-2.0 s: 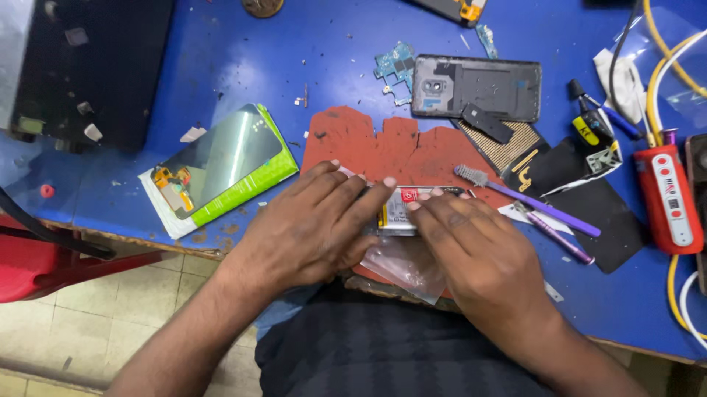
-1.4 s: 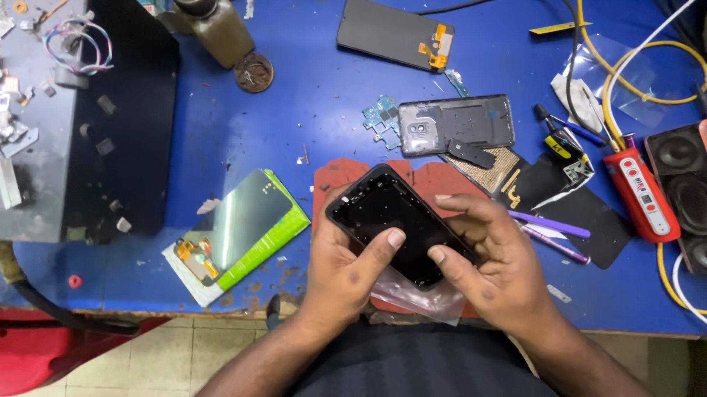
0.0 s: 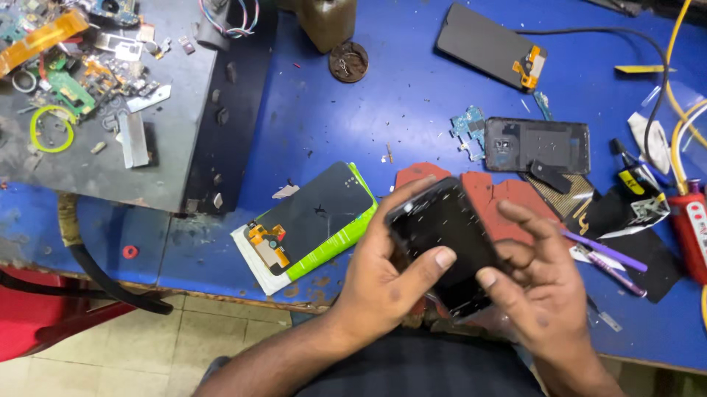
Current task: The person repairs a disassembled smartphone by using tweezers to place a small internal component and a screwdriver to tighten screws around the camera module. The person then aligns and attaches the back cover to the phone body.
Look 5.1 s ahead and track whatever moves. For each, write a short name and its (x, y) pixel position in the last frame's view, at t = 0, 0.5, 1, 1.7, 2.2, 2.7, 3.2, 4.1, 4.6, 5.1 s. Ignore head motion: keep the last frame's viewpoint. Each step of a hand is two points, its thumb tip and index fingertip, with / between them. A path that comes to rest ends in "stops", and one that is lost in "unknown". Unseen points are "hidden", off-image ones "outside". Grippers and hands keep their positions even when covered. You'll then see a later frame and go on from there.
black smartphone body with exposed battery: (446, 247) (471, 290) (473, 326) (262, 370) (252, 356) (432, 322) (460, 284) (474, 273) (481, 282) (472, 252)
replacement OLED screen with printed film: (309, 217) (309, 217) (309, 217) (309, 217) (400, 221) (511, 273) (489, 210) (568, 170) (578, 178) (600, 176)
left hand: (446, 255)/(432, 187) (467, 267)/(469, 229) (480, 321)/(490, 280) (265, 373)/(286, 329) (248, 359)/(275, 313) (442, 310)/(467, 273) (467, 272)/(481, 253) (484, 267)/(495, 231) (494, 282)/(507, 254) (487, 253)/(489, 210)
right hand: (486, 277)/(508, 211) (508, 329)/(527, 262) unknown

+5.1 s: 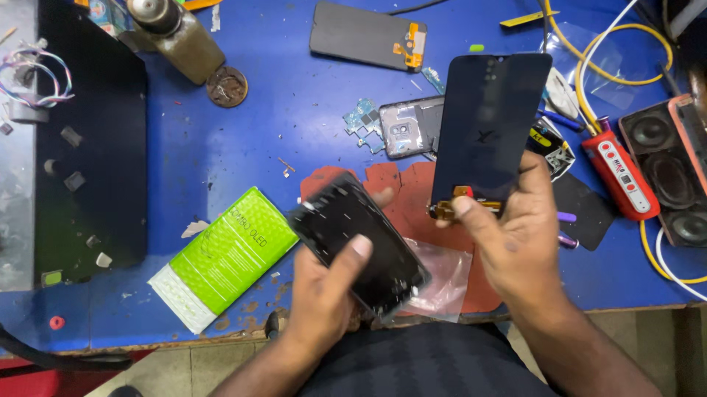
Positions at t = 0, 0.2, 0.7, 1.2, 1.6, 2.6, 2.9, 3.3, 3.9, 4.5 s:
black smartphone body with exposed battery: (359, 245) (350, 213) (352, 228) (356, 235) (351, 227) (347, 237) (375, 326) (340, 245) (360, 240) (357, 235)
replacement OLED screen with printed film: (488, 137) (489, 150) (413, 197) (367, 210) (372, 204) (464, 170) (569, 135) (450, 199) (382, 210) (354, 227)
left hand: (368, 244)/(375, 198) (358, 247)/(347, 169) (377, 281)/(357, 213) (386, 280)/(338, 179) (382, 253)/(358, 198) (353, 261)/(343, 182) (354, 365)/(336, 186) (358, 322)/(312, 175) (377, 303)/(334, 182) (378, 287)/(334, 175)
right hand: (458, 200)/(489, 155) (479, 215)/(501, 174) (451, 231)/(469, 208) (427, 241)/(424, 213) (423, 250)/(421, 212) (506, 228)/(522, 203) (604, 195)/(584, 150) (509, 248)/(537, 219) (453, 247)/(459, 218) (393, 288)/(370, 253)

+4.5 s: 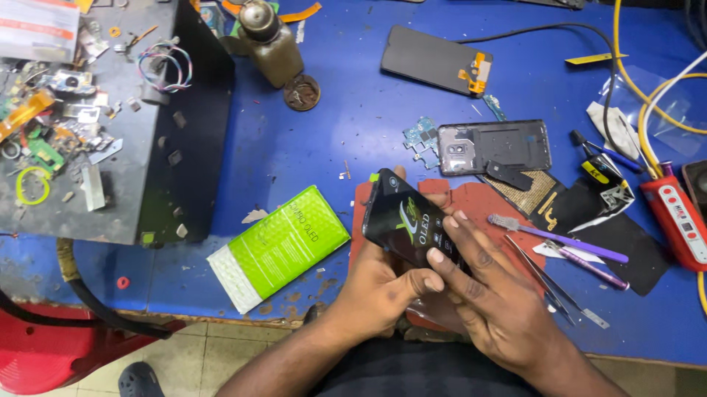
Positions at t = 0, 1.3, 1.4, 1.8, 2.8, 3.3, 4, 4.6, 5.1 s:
black smartphone body with exposed battery: (420, 234) (411, 254) (412, 255) (420, 255) (403, 249) (403, 251) (402, 254) (409, 272) (467, 313)
replacement OLED screen with printed film: (418, 226) (411, 254) (412, 255) (420, 256) hidden hidden hidden hidden hidden
left hand: (439, 282)/(402, 178) (395, 243)/(411, 203) (394, 243)/(411, 207) (404, 247)/(419, 210) (441, 267)/(414, 195) (444, 265)/(419, 199) (442, 265)/(420, 209) (470, 295)/(417, 231) (493, 298)/(470, 324)
right hand: (445, 289)/(431, 251) (475, 277)/(475, 254) (475, 279)/(476, 255) (473, 277)/(471, 252) (485, 295)/(488, 282) (467, 282)/(478, 267) (465, 279)/(474, 269) (476, 286)/(494, 273) (487, 275)/(491, 263)

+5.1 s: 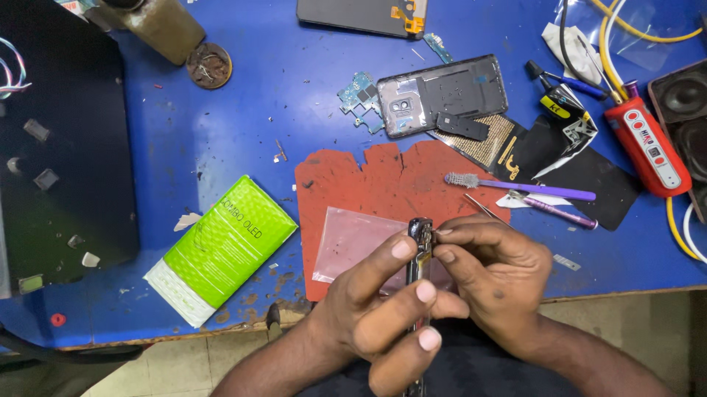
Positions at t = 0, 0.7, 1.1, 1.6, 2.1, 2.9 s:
black smartphone body with exposed battery: (418, 309) (415, 302) (380, 301) (351, 273) (373, 231) (391, 150)
left hand: (448, 280)/(417, 329) (453, 290)/(414, 317) (455, 323)/(371, 274) (419, 325)/(351, 218) (431, 283)/(385, 185) (395, 151)/(393, 125)
right hand: (445, 248)/(447, 235) (441, 246)/(442, 232) (434, 248)/(436, 230) (428, 258)/(437, 235) (418, 251)/(421, 221) (433, 182)/(446, 122)

